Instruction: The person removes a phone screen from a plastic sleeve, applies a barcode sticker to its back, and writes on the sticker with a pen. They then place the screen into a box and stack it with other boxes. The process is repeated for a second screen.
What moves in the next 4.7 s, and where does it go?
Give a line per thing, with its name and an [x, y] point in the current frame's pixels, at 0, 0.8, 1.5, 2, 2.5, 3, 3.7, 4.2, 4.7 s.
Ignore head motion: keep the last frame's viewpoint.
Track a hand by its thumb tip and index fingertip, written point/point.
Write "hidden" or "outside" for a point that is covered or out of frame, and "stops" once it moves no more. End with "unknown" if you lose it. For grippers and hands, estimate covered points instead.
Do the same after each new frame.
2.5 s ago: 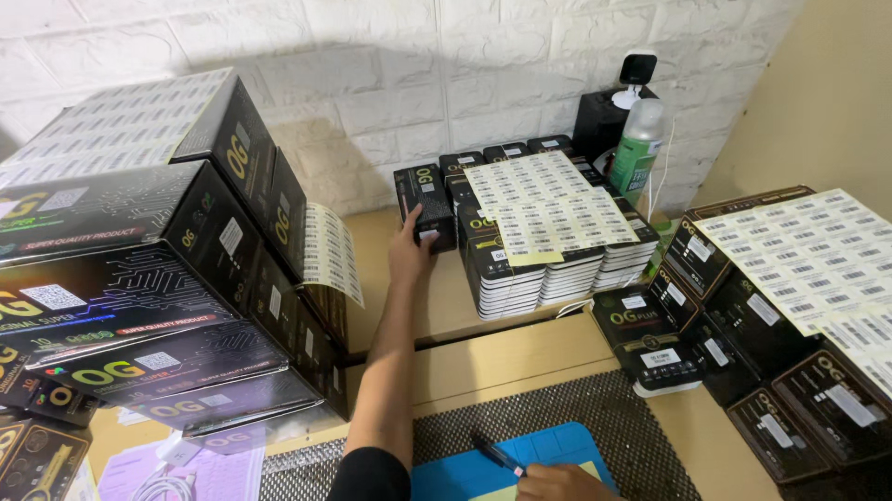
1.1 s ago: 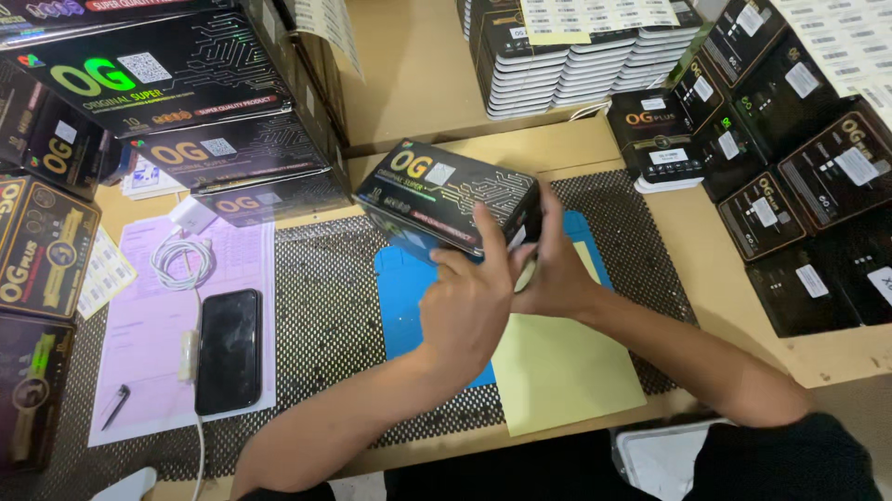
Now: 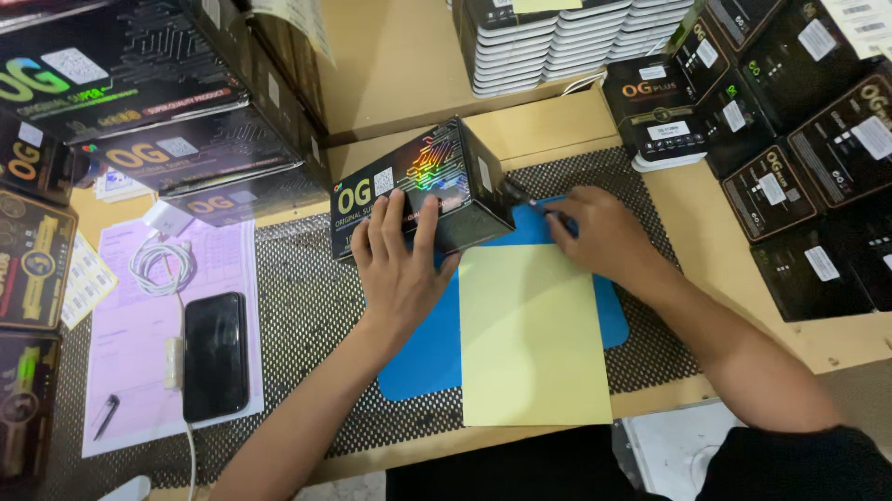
black OG cardboard box: [421, 192] [420, 144] [413, 145] stops
black pen: [532, 203] [547, 187] stops
yellow paper sheet: [532, 334] [532, 334] [638, 310] [742, 297] [608, 303] [467, 309] [464, 315] hidden hidden
blue silicone mat: [449, 313] [449, 313] [449, 313] [484, 283] [454, 222] [449, 200] [470, 217] [479, 298] [487, 318]
left hand: [456, 249]/[435, 206] [431, 189]/[461, 136] [501, 373]/[489, 329] [468, 360]/[478, 353] [432, 197]/[443, 191] [440, 165]/[453, 148] [449, 213]/[478, 193] [472, 376]/[478, 373] [503, 403]/[503, 340]
right hand: [550, 227]/[547, 216] [612, 449]/[554, 352] [713, 348]/[710, 356] outside/[891, 304] unknown

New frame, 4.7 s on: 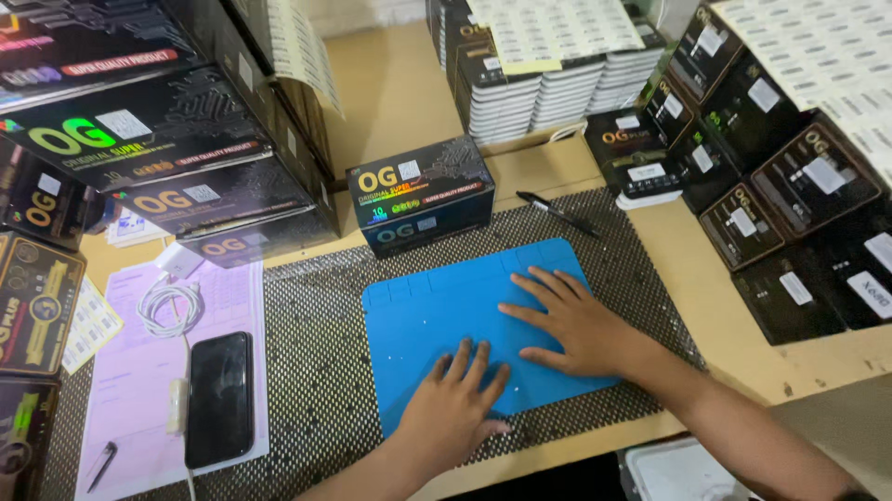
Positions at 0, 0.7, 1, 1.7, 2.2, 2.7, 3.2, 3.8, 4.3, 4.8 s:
black OG cardboard box: [421, 195] [425, 206] [455, 249] [456, 270] [456, 274] [462, 275] [464, 262] [465, 259] [463, 258] [463, 268]
stack of black screen sleeves: hidden hidden hidden hidden hidden [464, 269] [464, 269] [464, 269] [464, 269] [442, 270]
left hand: [511, 435]/[508, 372] [406, 247]/[375, 210] [436, 306]/[403, 261] [500, 362]/[464, 308] [507, 356]/[466, 320] [495, 347]/[462, 311] [487, 351]/[460, 308] [448, 329]/[411, 322] [447, 330]/[408, 320] [445, 326]/[401, 310]
right hand: [522, 361]/[501, 311] [483, 240]/[472, 191] [518, 296]/[514, 238] [462, 300]/[448, 244] [479, 308]/[464, 272] [467, 246]/[466, 234] [443, 220]/[446, 177] [546, 210]/[515, 140] [544, 229]/[538, 170] [467, 327]/[440, 231]

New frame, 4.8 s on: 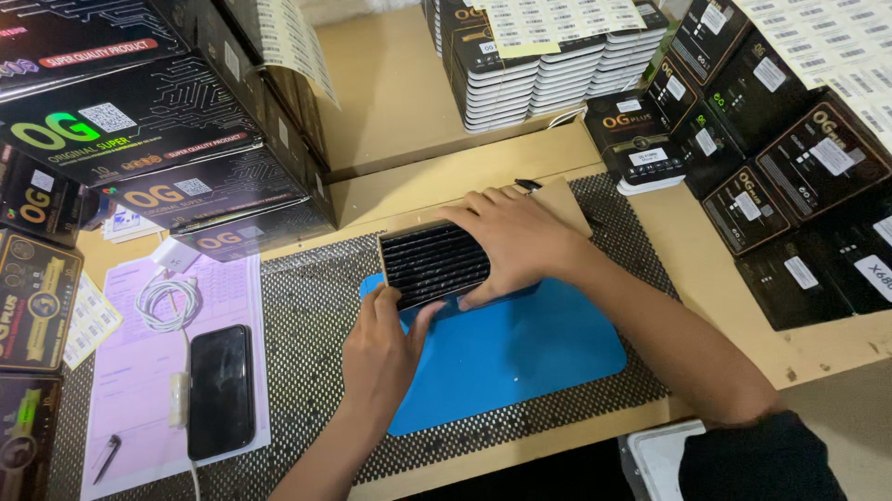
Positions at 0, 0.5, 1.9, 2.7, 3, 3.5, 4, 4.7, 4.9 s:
black OG cardboard box: [460, 259] [492, 207] [445, 252] [431, 254] [435, 251] [291, 249] [342, 259] [389, 277] [397, 270]
stack of black screen sleeves: [439, 262] hidden hidden [520, 274] [520, 268] [500, 203] [462, 194] [460, 181] [460, 177]
single black OG screen sleeve: hidden hidden hidden hidden hidden [519, 196] [461, 172] [460, 166] [460, 164]
left hand: [442, 318]/[398, 302] [456, 342]/[379, 278] [464, 355]/[383, 310] [425, 357]/[350, 309] [429, 366]/[348, 314] [319, 389]/[263, 339] [328, 403]/[269, 347] [376, 435]/[289, 373] [403, 440]/[299, 394]
right hand: [465, 319]/[437, 222] [531, 219]/[505, 200] [538, 260]/[460, 260] [508, 284]/[467, 274] [511, 279]/[475, 266] [508, 207]/[497, 212] [439, 174]/[447, 194] [484, 184]/[490, 171] [518, 239]/[491, 219]

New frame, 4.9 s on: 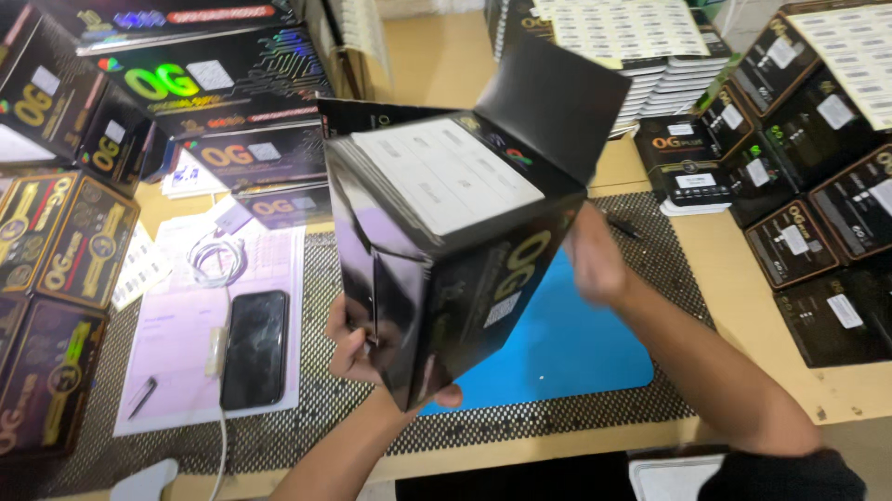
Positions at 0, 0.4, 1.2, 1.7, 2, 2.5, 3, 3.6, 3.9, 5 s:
black OG cardboard box: [453, 250] [391, 156] [344, 224] stops
barcode sticker sheet: [592, 11] [592, 11] [592, 11] [592, 11] [592, 11] [592, 11] outside outside outside [450, 230]
left hand: [453, 404]/[362, 347] [445, 391]/[375, 372] [500, 409]/[471, 408] [502, 343]/[492, 332] [496, 328]/[483, 323] [486, 338]/[469, 328] [475, 344]/[461, 331] [473, 347]/[460, 330] [454, 331]/[450, 321] unknown
right hand: [569, 237]/[543, 215] [442, 275]/[439, 257] [402, 291]/[383, 278] [563, 153]/[551, 155] [575, 113]/[565, 115] [504, 39]/[544, 10] [510, 34]/[530, 27] [506, 41]/[528, 22] [508, 27]/[513, 33] [500, 341]/[477, 324]

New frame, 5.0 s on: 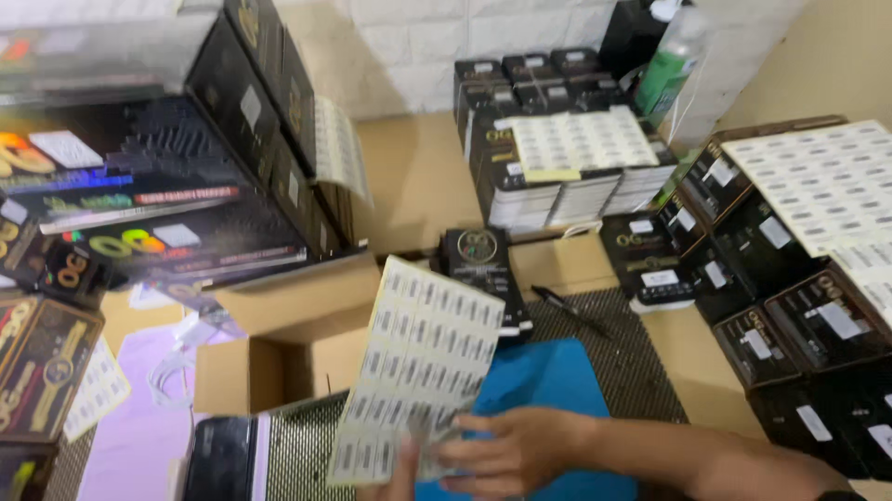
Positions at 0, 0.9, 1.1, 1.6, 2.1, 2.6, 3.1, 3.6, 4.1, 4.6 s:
barcode sticker sheet: [418, 373] [478, 441] [546, 380] [610, 343] [608, 352] stops
single black OG screen sleeve: [484, 271] [484, 271] [484, 271] [484, 271] [483, 293] [501, 410] [465, 465] [454, 463] [457, 468] [439, 479]
phone screen with flex cable: hidden hidden hidden hidden hidden hidden hidden hidden [584, 364] [510, 446]
right hand: outside/[446, 486] [551, 393]/[546, 371] [602, 339]/[594, 318] [660, 306]/[677, 277] [502, 307]/[498, 292] [516, 445]/[518, 395] [551, 460]/[527, 425] [505, 454]/[504, 453] [636, 335]/[622, 346] [538, 432]/[530, 434]

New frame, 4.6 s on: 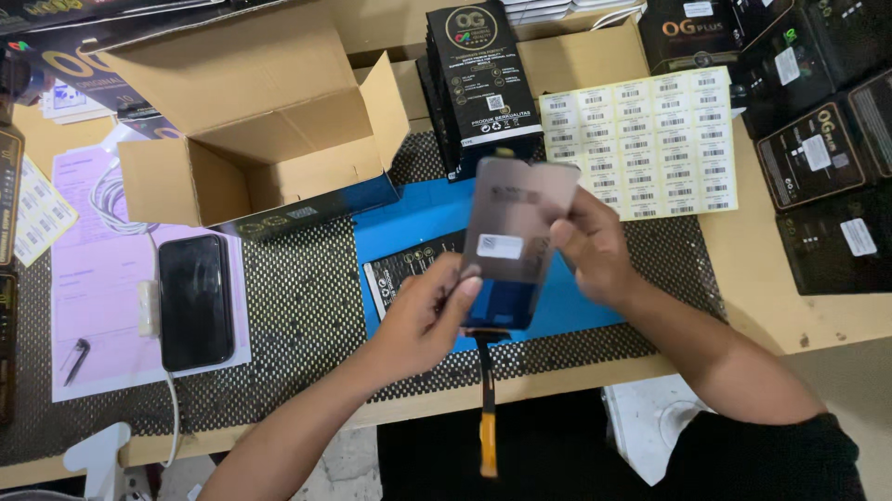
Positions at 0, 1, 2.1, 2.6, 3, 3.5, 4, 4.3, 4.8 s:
phone screen with flex cable: [513, 246] [490, 174] [489, 177] [511, 160] [570, 111] [570, 103] [514, 143] [504, 152] [458, 217]
left hand: [478, 296]/[494, 295] [486, 303]/[501, 301] [485, 303]/[493, 294] [485, 295]/[498, 294] [496, 310]/[495, 276] [509, 349]/[513, 336] [504, 340]/[503, 333] [500, 336]/[502, 331] [484, 324]/[502, 355]
right hand: [548, 232]/[537, 237] [526, 276]/[511, 260] [509, 283]/[496, 265] [520, 262]/[509, 243] [577, 196]/[563, 186] [575, 181]/[562, 177] [529, 245]/[518, 236] [522, 262]/[513, 254] [510, 316]/[495, 307]

